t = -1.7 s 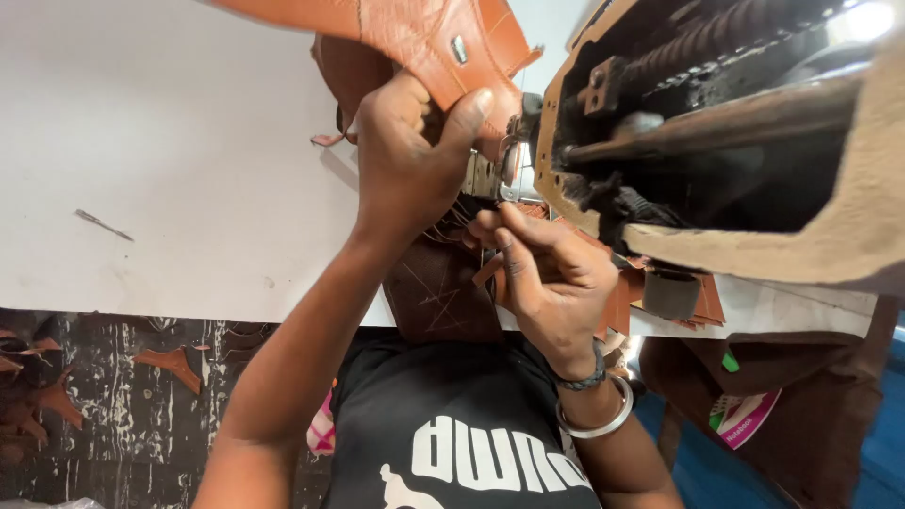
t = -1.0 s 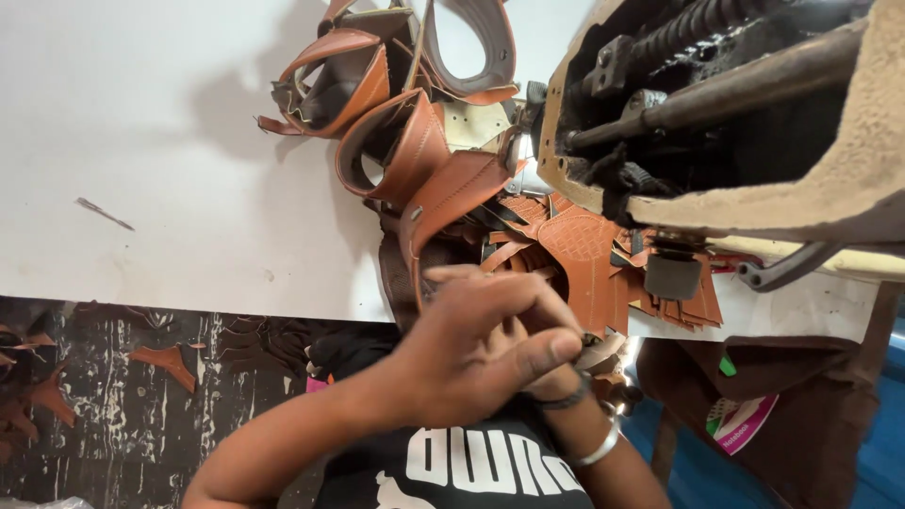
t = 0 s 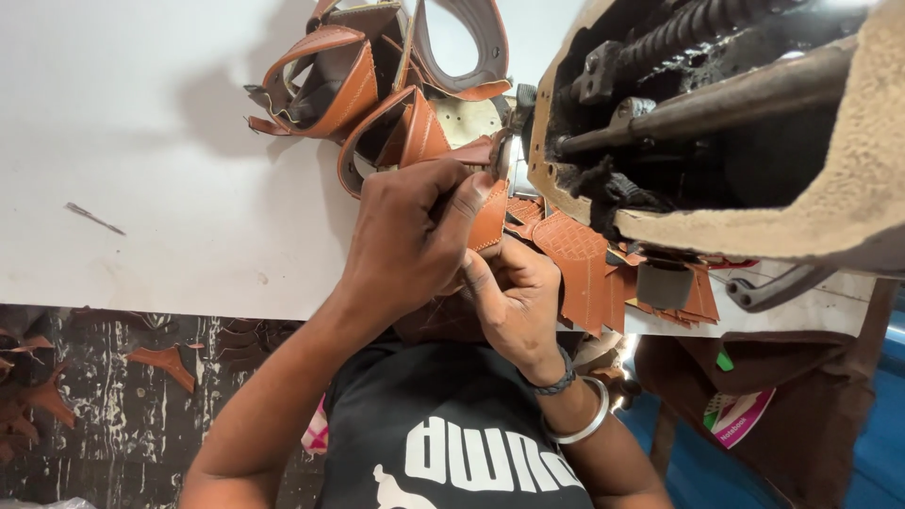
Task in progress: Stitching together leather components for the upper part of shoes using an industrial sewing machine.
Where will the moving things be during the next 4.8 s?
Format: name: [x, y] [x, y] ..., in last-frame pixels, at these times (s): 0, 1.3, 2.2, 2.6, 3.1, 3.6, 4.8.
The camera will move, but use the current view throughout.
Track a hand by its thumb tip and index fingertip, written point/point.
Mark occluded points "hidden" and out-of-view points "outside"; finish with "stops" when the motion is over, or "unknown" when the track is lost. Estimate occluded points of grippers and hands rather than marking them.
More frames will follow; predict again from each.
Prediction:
brown leather shoe upper: [481, 205] [420, 125] stops
brown leather shoe upper: [574, 257] [575, 259] [394, 201] [396, 94] [399, 59] [364, 45] [465, 191]
looped brown leather shoe upper: [396, 136] [356, 105] [358, 75] stops
looped brown leather upper with buckle strap: [320, 82] [294, 31] [298, 28] hidden hidden hidden hidden
left hand: [479, 179]/[475, 190] [352, 151]/[342, 168] [488, 263]/[481, 250] [475, 187]/[464, 186] [481, 155]/[476, 144] [459, 106]/[450, 122] [522, 339]/[505, 285]
right hand: [464, 256]/[460, 271] [598, 221]/[594, 217] [559, 288]/[566, 299] [498, 253]/[506, 235] [501, 227]/[504, 216] [489, 232]/[491, 224] [526, 292]/[518, 269]

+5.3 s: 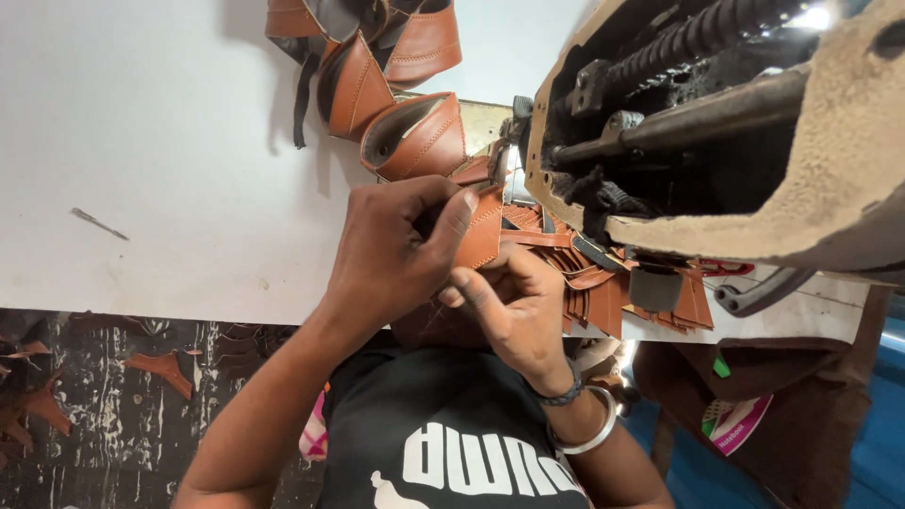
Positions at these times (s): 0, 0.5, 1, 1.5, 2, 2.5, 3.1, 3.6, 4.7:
brown leather shoe upper: [478, 223] [483, 213] [496, 141] [462, 160] stops
brown leather shoe upper: hidden hidden hidden hidden hidden [505, 373] [396, 114] [395, 61] [440, 198]
left hand: [469, 195]/[461, 212] [472, 181]/[467, 190] [490, 106]/[484, 130] [442, 232]/[432, 216] [485, 264]/[479, 261] [522, 309]/[545, 274] [475, 191]/[477, 214] [479, 144]/[483, 155] [529, 349]/[514, 326]
right hand: [461, 271]/[465, 279] [463, 262]/[465, 271] [468, 232]/[467, 214] [654, 273]/[646, 253] [645, 302]/[638, 267] [708, 458]/[681, 423] [501, 258]/[514, 230] [497, 238]/[500, 214] [490, 348]/[485, 304]

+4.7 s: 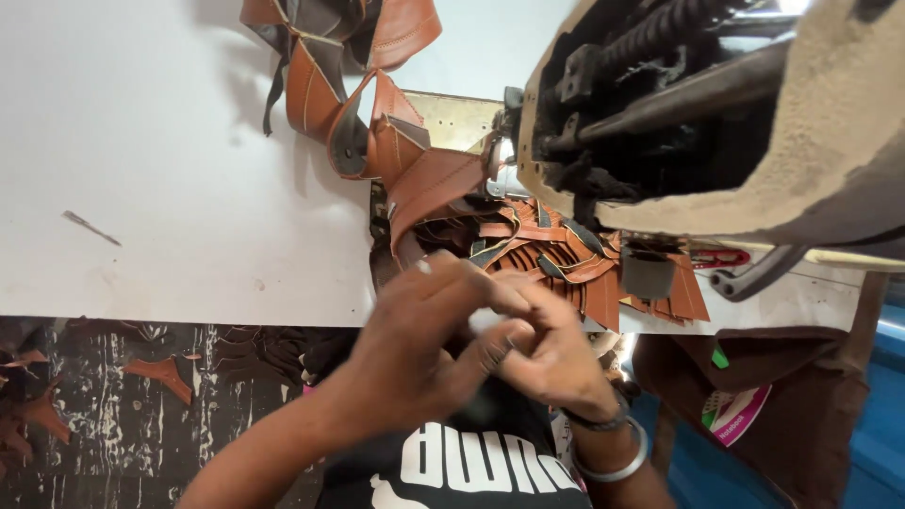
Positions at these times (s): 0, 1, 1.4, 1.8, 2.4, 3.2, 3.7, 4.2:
brown leather shoe upper: [318, 88] [318, 88] [318, 88] [318, 88] [294, 61] [355, 61] hidden hidden
brown leather shoe upper: [382, 130] [382, 130] [382, 130] [382, 130] [358, 113] [390, 59] stops
brown leather shoe upper: [431, 191] [478, 214] [480, 202] [489, 115] [403, 136] stops
brown leather shoe upper: hidden hidden hidden hidden hidden [477, 359] [394, 99] [384, 89]
left hand: [521, 337]/[507, 315] [467, 192]/[445, 214] [470, 174]/[469, 168] [477, 98]/[468, 119] [381, 150]/[302, 100] [538, 322]/[523, 298] [470, 214]/[443, 166] [461, 192]/[432, 148]
right hand: [485, 339]/[479, 296] [469, 263]/[458, 282] [465, 246]/[454, 270] [467, 211]/[445, 213] [628, 270]/[638, 257] [580, 458]/[604, 403] [494, 271]/[505, 246] [492, 251]/[498, 231]

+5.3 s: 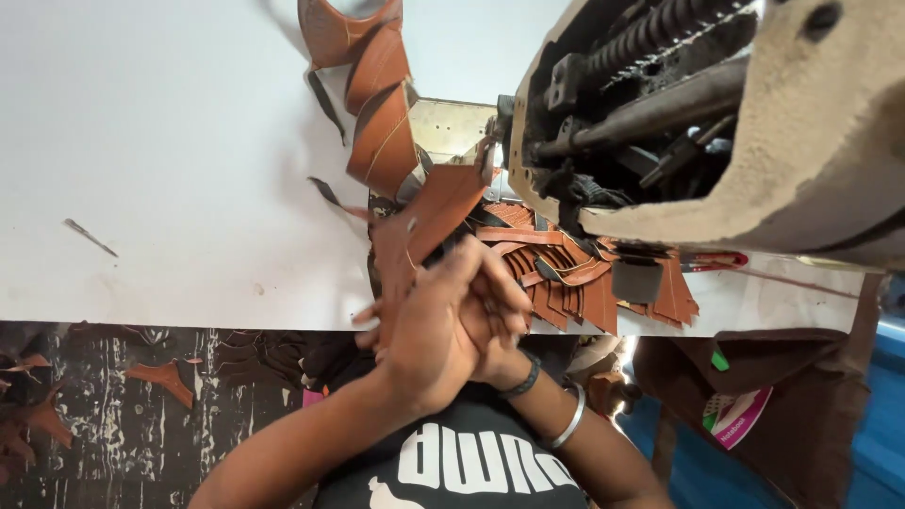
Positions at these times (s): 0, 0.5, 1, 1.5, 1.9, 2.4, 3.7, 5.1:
brown leather shoe upper: [424, 219] [448, 196] [468, 228] [471, 202] [473, 122] [406, 119] stops
brown leather shoe upper: hidden hidden hidden hidden hidden hidden [382, 126] [431, 221]
left hand: [459, 242]/[499, 286] [507, 352]/[495, 304] [453, 198]/[434, 231] [461, 161]/[459, 178] [470, 112]/[463, 135] [503, 259]/[493, 256] [468, 202]/[459, 183] [494, 284]/[511, 314]
right hand: [430, 352]/[442, 290] [491, 337]/[489, 301] [451, 280]/[448, 282] [450, 251]/[451, 257] [483, 254]/[481, 231] [621, 280]/[612, 254] [487, 263]/[501, 235] [458, 322]/[415, 279]

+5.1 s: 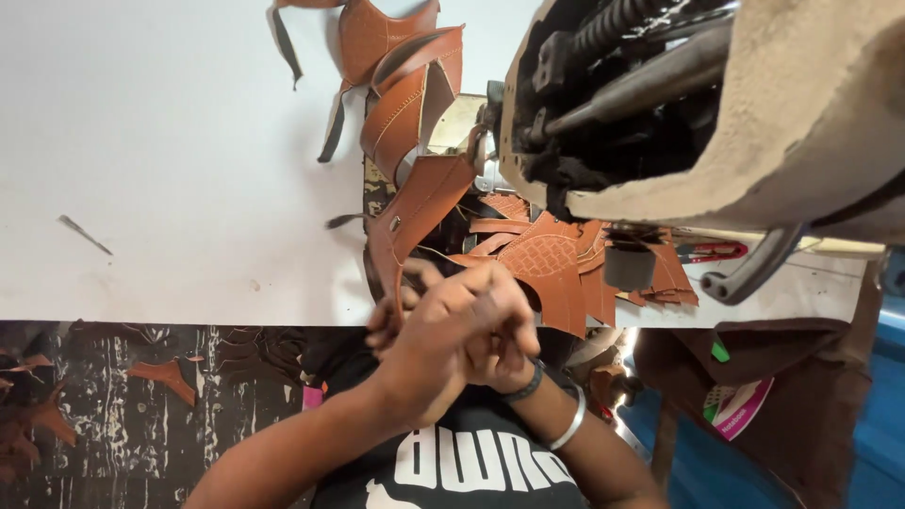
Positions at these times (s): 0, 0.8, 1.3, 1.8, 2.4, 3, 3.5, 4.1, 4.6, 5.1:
brown leather shoe upper: [420, 212] [457, 205] [454, 205] [465, 172] [399, 122] stops
brown leather shoe upper: [544, 266] [544, 266] [544, 266] [544, 266] [544, 244] [360, 139] [365, 72] [383, 7] [420, 212] [439, 183]
left hand: [485, 275]/[504, 306] [463, 226]/[464, 224] [447, 182]/[446, 199] [461, 133]/[463, 141] [452, 190]/[441, 186] [456, 210]/[452, 217] [453, 171]/[462, 183] [457, 94]/[452, 121] [448, 224]/[481, 260] [491, 320]/[486, 283]
right hand: [451, 315]/[409, 272] [475, 261]/[459, 266] [451, 259]/[445, 283] [453, 227]/[448, 237] [494, 286]/[502, 253] [471, 282]/[503, 229] [475, 240]/[485, 216] [474, 238]/[474, 215] [429, 346]/[424, 285] [512, 293]/[505, 270]

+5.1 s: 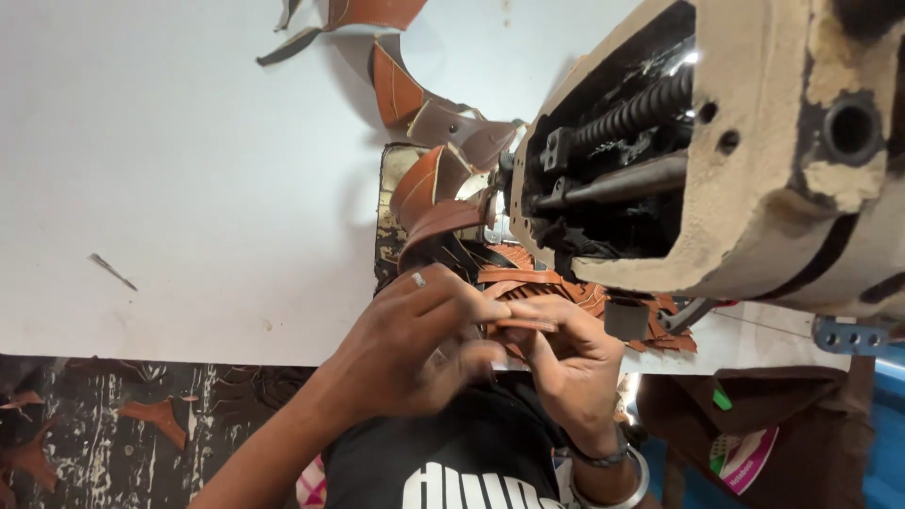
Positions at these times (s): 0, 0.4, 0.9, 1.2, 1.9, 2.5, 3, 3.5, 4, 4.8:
brown leather shoe upper: [452, 233] [480, 259] [474, 250] [484, 200] [436, 204] stops
brown leather shoe upper: hidden hidden hidden hidden hidden [537, 356] [398, 169] [400, 137] [431, 93] [444, 242]
left hand: [498, 357]/[493, 323] [470, 243]/[462, 254] [467, 215]/[467, 217] [476, 162]/[473, 180] [503, 308]/[501, 299] [513, 326]/[536, 290] [467, 247]/[461, 253] [470, 217]/[470, 224] [478, 144]/[468, 170] [516, 377]/[500, 336]
right hand: [515, 333]/[508, 312] [485, 287]/[486, 285] [450, 295]/[445, 301] [450, 264]/[441, 258] [606, 297]/[611, 292] [636, 367]/[648, 353] [479, 309]/[497, 276] [489, 280]/[499, 253] [484, 290]/[489, 263] [484, 345]/[479, 318]

